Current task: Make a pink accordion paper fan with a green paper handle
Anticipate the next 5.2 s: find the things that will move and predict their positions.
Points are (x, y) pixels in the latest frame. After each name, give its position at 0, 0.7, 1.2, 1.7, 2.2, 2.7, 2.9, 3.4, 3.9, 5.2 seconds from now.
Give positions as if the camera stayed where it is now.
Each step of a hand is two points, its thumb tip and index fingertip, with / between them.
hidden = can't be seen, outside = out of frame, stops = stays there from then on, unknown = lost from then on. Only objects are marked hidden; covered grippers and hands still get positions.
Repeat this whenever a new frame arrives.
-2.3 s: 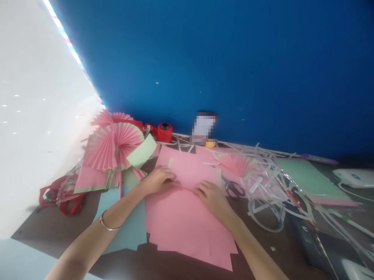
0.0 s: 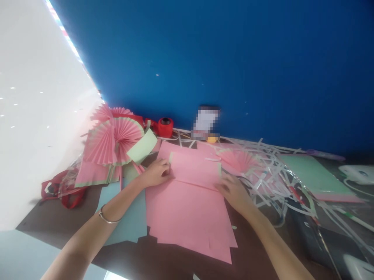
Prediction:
left hand: (174, 176)/(165, 176) (174, 176)/(165, 176) (173, 173)/(168, 173) (173, 182)/(188, 178) (185, 188)/(192, 178) (185, 188)/(192, 177) (184, 187)/(192, 177) (187, 188)/(193, 179) (183, 185)/(194, 178) (198, 190)/(206, 179)
right hand: (215, 183)/(218, 188) (220, 188)/(220, 187) (220, 191)/(215, 190) (220, 187)/(217, 187) (217, 189)/(218, 191) (217, 182)/(219, 185) (218, 182)/(218, 185) (218, 182)/(219, 185) (215, 179)/(217, 182) (211, 193)/(211, 177)

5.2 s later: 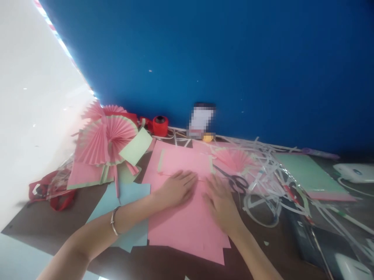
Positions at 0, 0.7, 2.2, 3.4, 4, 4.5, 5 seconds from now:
pink paper sheet with green edge strips: (186, 166) (185, 164) (185, 165) (188, 166) (183, 172) (183, 182) (180, 186)
left hand: (192, 190)/(199, 178) (193, 189)/(198, 176) (151, 178)/(161, 171) (166, 166)/(168, 171) (170, 163)/(171, 163) (161, 164)/(162, 165) (159, 171)/(157, 173)
right hand: (205, 193)/(205, 176) (202, 194)/(201, 176) (212, 191)/(209, 179) (208, 176)/(205, 172) (200, 170)/(200, 174) (205, 174)/(200, 178) (198, 180)/(200, 185)

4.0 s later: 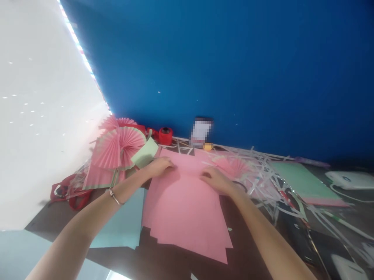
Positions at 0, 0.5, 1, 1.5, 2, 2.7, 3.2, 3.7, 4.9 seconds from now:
pink paper sheet with green edge strips: (187, 177) (187, 187) (184, 190) (185, 190) (185, 192) (187, 195) (190, 197) (189, 196) (193, 194)
left hand: (175, 169)/(175, 169) (166, 170)/(167, 171) (165, 176)/(163, 178) (171, 176)/(171, 176) (177, 178)/(175, 177) (183, 183)/(183, 185) (179, 180)/(177, 183) (187, 182)/(187, 185) (173, 180)/(173, 178)
right hand: (202, 175)/(202, 179) (206, 179)/(203, 184) (201, 185)/(202, 189) (199, 185)/(200, 185) (193, 181)/(189, 183) (191, 185)/(189, 190) (206, 188)/(209, 196) (208, 186)/(205, 188) (219, 187)/(219, 186)

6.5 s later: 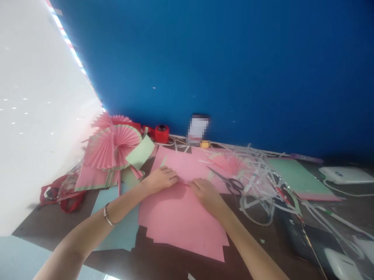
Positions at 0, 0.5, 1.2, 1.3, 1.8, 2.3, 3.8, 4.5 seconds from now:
left hand: (171, 179)/(173, 180) (171, 174)/(171, 175) (177, 175)/(168, 176) (177, 175)/(167, 175) (176, 174)/(165, 173) (173, 172)/(176, 171) (176, 189)/(181, 174) (175, 188)/(181, 175)
right hand: (195, 186)/(191, 187) (195, 181)/(193, 185) (199, 181)/(204, 186) (200, 180)/(203, 186) (200, 178)/(204, 184) (199, 178)/(203, 183) (202, 182)/(196, 179) (204, 175)/(209, 183)

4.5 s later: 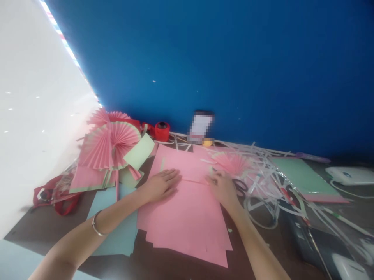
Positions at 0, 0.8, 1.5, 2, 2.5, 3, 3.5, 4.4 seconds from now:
pink paper sheet with green edge strips: (186, 172) (186, 172) (186, 172) (185, 173) (185, 173) (185, 172) (186, 191) (184, 182)
left hand: (176, 189)/(182, 175) (175, 189)/(182, 177) (175, 188)/(181, 176) (171, 181)/(177, 179) (166, 179)/(173, 180) (164, 178)/(171, 178) (170, 174)/(172, 174) (176, 173)/(180, 173)
right hand: (206, 175)/(211, 183) (187, 190)/(187, 175) (204, 196)/(208, 180) (207, 184)/(205, 185) (204, 187)/(202, 183) (208, 188)/(200, 186) (212, 180)/(211, 179) (196, 177)/(195, 181)

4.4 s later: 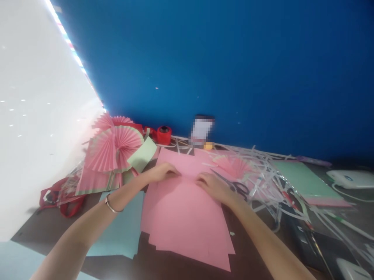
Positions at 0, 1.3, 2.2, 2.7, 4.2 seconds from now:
left hand: (178, 176)/(182, 176) (166, 178)/(167, 179) (173, 177)/(175, 177) (175, 175)/(176, 176) (179, 180)/(182, 182)
right hand: (198, 181)/(197, 184) (209, 188)/(203, 191) (200, 183)/(201, 187) (200, 184)/(197, 179) (193, 182)/(190, 185)

